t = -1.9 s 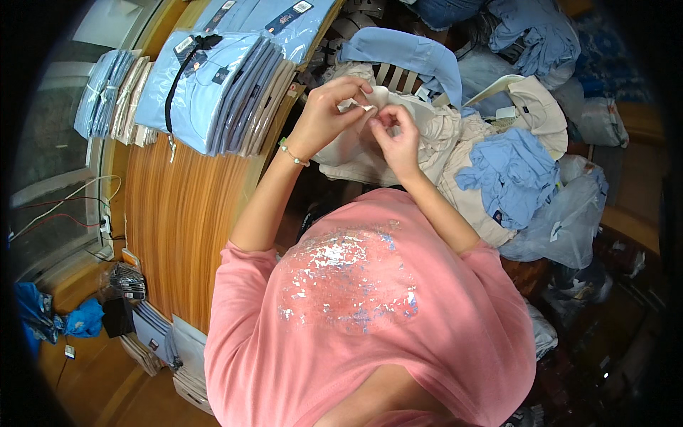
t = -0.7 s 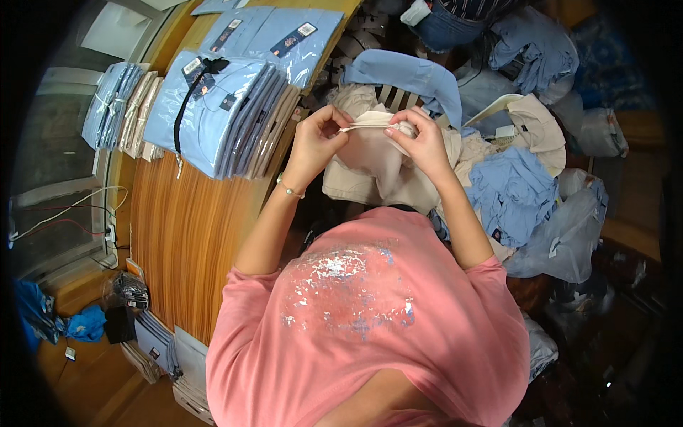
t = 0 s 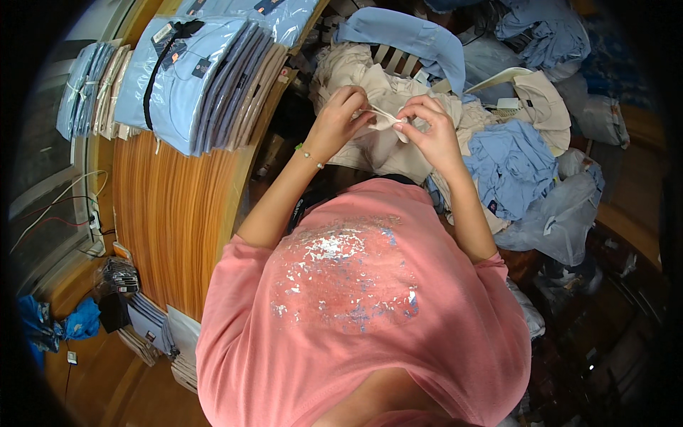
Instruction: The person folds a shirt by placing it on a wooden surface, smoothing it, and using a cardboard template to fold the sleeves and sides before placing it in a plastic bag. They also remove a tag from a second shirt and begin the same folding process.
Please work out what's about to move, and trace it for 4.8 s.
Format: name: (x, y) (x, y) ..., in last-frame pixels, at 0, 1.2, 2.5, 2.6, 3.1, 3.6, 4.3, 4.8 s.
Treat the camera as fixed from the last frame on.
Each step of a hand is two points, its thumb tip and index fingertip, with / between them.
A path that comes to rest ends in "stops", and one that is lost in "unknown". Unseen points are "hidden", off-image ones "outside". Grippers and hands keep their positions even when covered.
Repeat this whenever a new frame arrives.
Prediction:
cream long-sleeved shirt: (382, 139) (384, 142) (385, 145) (385, 145) (379, 126) (376, 119) (380, 123) (392, 145)
left hand: (373, 116)/(364, 109) (365, 133)/(360, 122) (362, 136)/(356, 127) (362, 136)/(356, 128) (358, 105)/(350, 89) (349, 151)/(341, 159) (323, 144)/(331, 124) (332, 134)/(338, 121)
right hand: (399, 127)/(403, 117) (407, 136)/(412, 129) (408, 144)/(413, 138) (407, 145)/(412, 140) (387, 139)/(382, 123) (437, 111)/(444, 108) (437, 157)/(430, 149) (468, 147)/(467, 139)

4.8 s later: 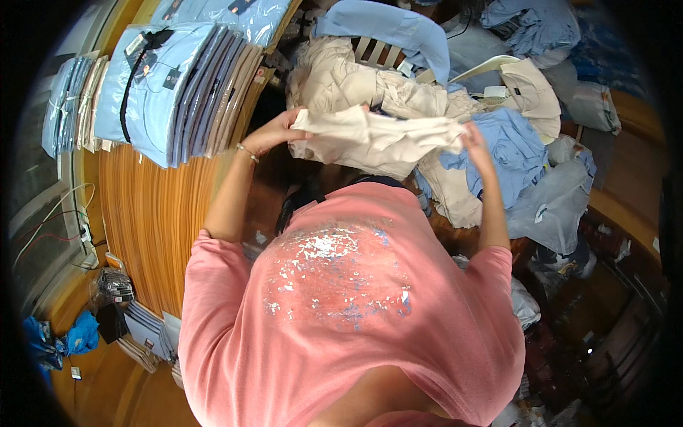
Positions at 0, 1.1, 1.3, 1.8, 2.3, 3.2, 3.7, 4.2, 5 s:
cream long-sleeved shirt: (376, 139) (282, 198) (146, 261) (52, 253) (137, 244) (171, 241) stops
left hand: (312, 132)/(318, 118) (183, 285)/(186, 272) (92, 329)/(85, 313) (53, 312)/(49, 307) (162, 304)/(155, 310) (200, 315)/(198, 316) (168, 293)/(173, 296) (168, 311)/(164, 315) (156, 290)/(152, 291)
right hand: (455, 136)/(454, 129) (491, 61)/(484, 62) unknown

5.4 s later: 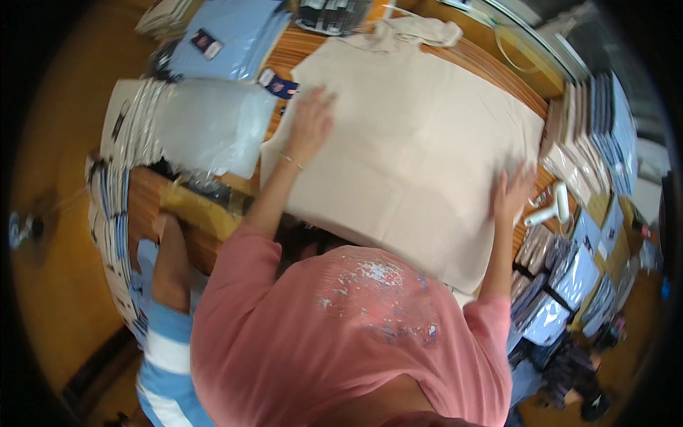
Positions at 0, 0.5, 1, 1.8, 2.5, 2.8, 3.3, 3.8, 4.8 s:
cream long-sleeved shirt: (406, 155) (364, 181) (364, 181) (364, 181) (364, 181) (364, 181) (364, 181) (364, 181) (404, 165)
cardboard folding template: hidden hidden hidden hidden (277, 100) (377, 161) (362, 131) (348, 134) (342, 134)
stack of clear plastic bags: (211, 126) (211, 126) (200, 127) (197, 127) (209, 125) stops
left hand: (334, 117)/(333, 92) (238, 150)/(235, 146) (218, 147)/(207, 141) (208, 144)/(217, 140) (238, 173)/(232, 169) (293, 106)/(292, 92) (295, 155)/(285, 129) (314, 171)/(315, 146) (328, 212)/(337, 214)
right hand: (502, 172)/(521, 159) (491, 197)/(511, 186) (351, 186)/(349, 170) (230, 173)/(225, 164) (386, 79)/(377, 87) (446, 147)/(441, 148) (417, 135)/(422, 123) (398, 135)/(412, 115) (458, 297)/(463, 286)

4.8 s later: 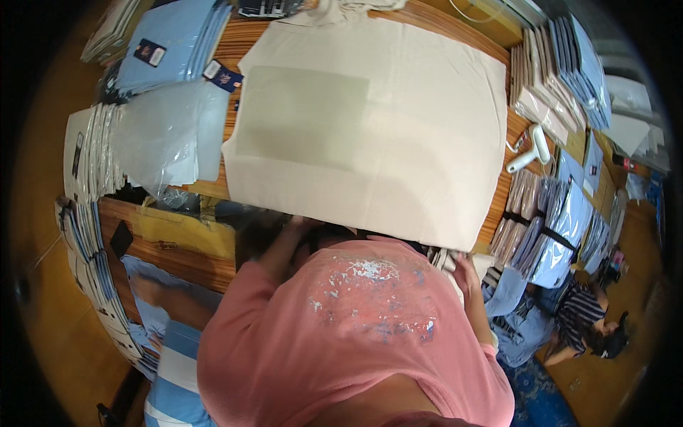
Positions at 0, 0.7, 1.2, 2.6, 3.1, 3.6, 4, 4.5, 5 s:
cream long-sleeved shirt: (374, 133) (444, 163) (424, 121) (367, 118) (330, 114) (359, 140) (407, 147) (427, 146) (453, 165)
left hand: (304, 200)/(314, 199) (280, 170)/(274, 157) (354, 100)/(358, 92) (272, 117)/(260, 117) (284, 130)/(265, 113) (288, 139)/(295, 137) (257, 145)/(266, 141) (298, 58)/(279, 38) (267, 49)/(272, 57)
right hand: (455, 257)/(457, 246) (505, 215)/(504, 208) (505, 161)/(502, 156) (279, 64)/(280, 57) outside (465, 130)/(456, 114) (451, 199)/(448, 193) (494, 119)/(492, 109) (523, 170)/(522, 162)

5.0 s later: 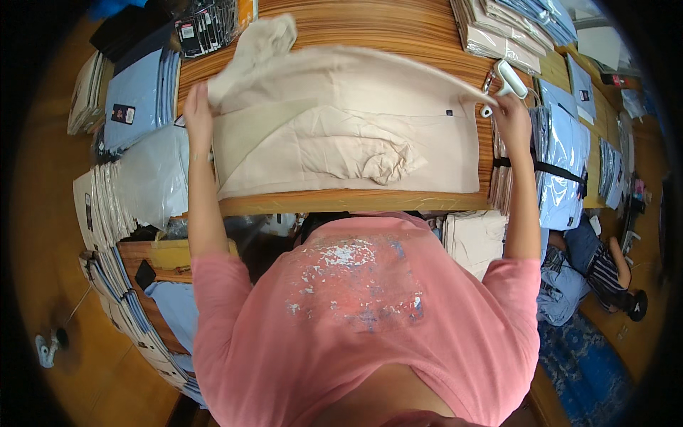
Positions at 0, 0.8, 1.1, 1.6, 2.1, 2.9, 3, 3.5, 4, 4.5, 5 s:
cream long-sleeved shirt: (347, 123) (309, 154) (272, 162) (281, 159) (336, 148) (366, 149) (367, 150) (353, 162) (340, 159) (329, 188) (307, 167)
left hand: (206, 86)/(215, 90) (248, 170)/(247, 169) (223, 148)/(230, 147) (260, 136)/(258, 149) (245, 126)/(235, 105) (372, 167)/(384, 147) (375, 168)/(386, 150) (385, 136)/(389, 130) (412, 184)/(401, 152) (367, 201)/(372, 184) (260, 177)/(254, 168)
right hand: (494, 106)/(491, 98) (314, 89)/(294, 85) (284, 98)/(272, 91) (413, 135)/(410, 120) (424, 118)/(427, 109) (457, 145)/(475, 140) (456, 149)/(470, 141) (433, 153)/(427, 134) (430, 136)/(424, 121) (422, 121)/(410, 116) (314, 101)/(319, 95)

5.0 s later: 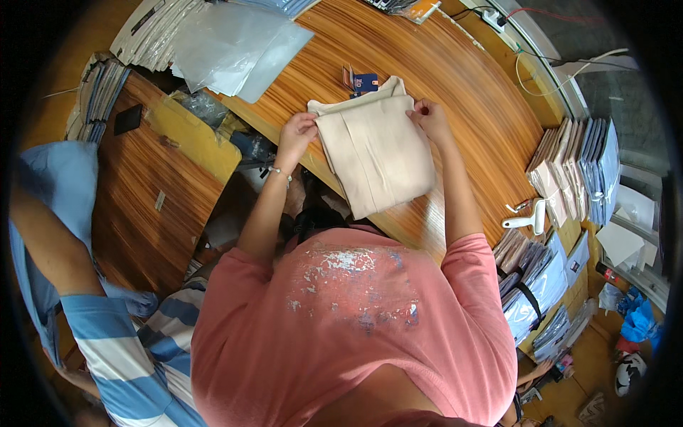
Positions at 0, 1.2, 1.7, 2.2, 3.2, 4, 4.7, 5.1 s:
cream long-sleeved shirt: (376, 153) (373, 141) (392, 139) (378, 139) (378, 139) (378, 139) (367, 137) (483, 148)
white lint roller: (531, 219) (531, 219) (535, 214) (510, 165) (511, 161) (360, 95) (518, 161) (518, 161)
left hand: (315, 125)/(315, 115) (303, 109)/(298, 105) (388, 169)/(398, 144) (395, 187)/(412, 168) (354, 140)/(351, 113) (383, 202)/(400, 181) (321, 103)/(320, 99) (386, 108)/(405, 108)
right hand: (407, 114)/(414, 112) (397, 94)/(397, 83) (510, 204)/(530, 215) (498, 202)/(515, 181) (506, 184)/(510, 177) (384, 118)/(386, 106) (380, 89)/(393, 89) (492, 189)/(503, 174)

